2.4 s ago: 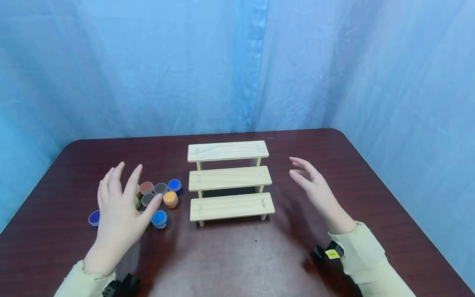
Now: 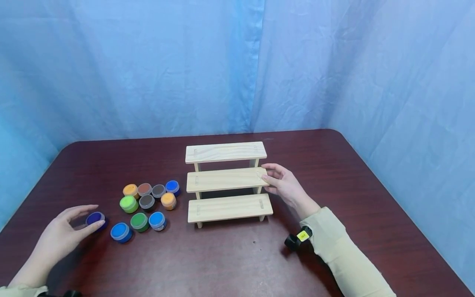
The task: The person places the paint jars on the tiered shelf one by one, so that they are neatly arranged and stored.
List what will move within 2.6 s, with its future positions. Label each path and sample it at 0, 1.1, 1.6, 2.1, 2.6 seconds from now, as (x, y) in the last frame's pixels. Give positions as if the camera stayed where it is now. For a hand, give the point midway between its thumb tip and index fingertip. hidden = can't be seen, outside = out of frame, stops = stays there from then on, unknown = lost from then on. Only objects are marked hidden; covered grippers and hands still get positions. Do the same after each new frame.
purple paint jar: (96, 221) (96, 220) (95, 217) (113, 191) (145, 170)
left hand: (107, 212) (107, 216) (106, 211) (120, 186) (152, 165)

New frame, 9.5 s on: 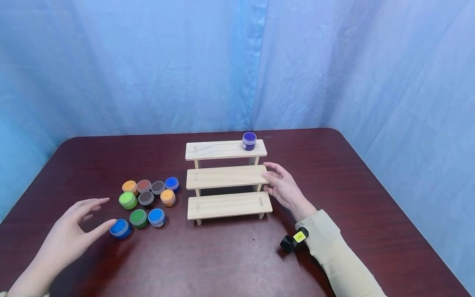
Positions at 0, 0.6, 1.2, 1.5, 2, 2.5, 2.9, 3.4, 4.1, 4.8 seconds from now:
blue paint jar: (121, 229) (121, 229) (121, 229) (121, 229) (121, 229) (121, 229) (120, 229) (119, 231) (117, 217) (118, 204)
left hand: (119, 208) (125, 220) (130, 225) (129, 227) (127, 227) (126, 227) (127, 227) (125, 227) (123, 213) (123, 199)

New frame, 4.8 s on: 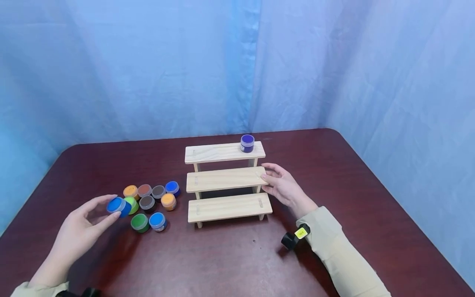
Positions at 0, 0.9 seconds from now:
blue paint jar: (120, 208) (139, 185)
left hand: (125, 203) (144, 181)

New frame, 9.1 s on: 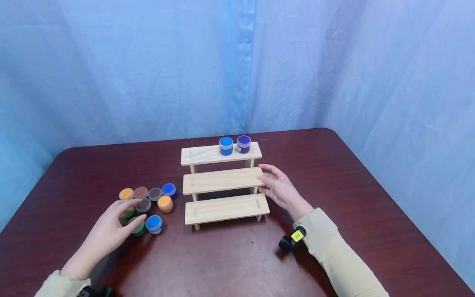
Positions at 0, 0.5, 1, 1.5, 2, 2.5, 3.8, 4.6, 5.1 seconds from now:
dark green paint jar: (138, 228) (138, 228) (138, 228) (138, 228) (138, 228) (137, 225) (133, 223) (125, 211) (124, 204)
left hand: (150, 208) (149, 214) (149, 215) (150, 221) (146, 223) (145, 223) (140, 220) (130, 206) (129, 199)

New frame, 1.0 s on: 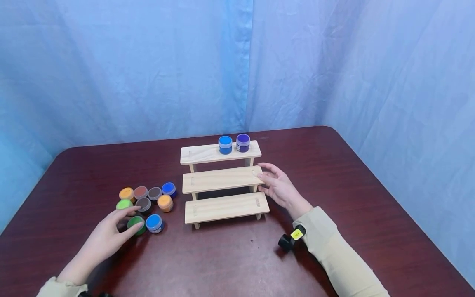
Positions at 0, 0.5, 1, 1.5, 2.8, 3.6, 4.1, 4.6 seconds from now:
dark green paint jar: (137, 225) (137, 225) (137, 225) (137, 225) (133, 222) (125, 210) (124, 203) (129, 194)
left hand: (149, 215) (150, 220) (146, 222) (145, 223) (140, 219) (130, 205) (129, 198) (135, 189)

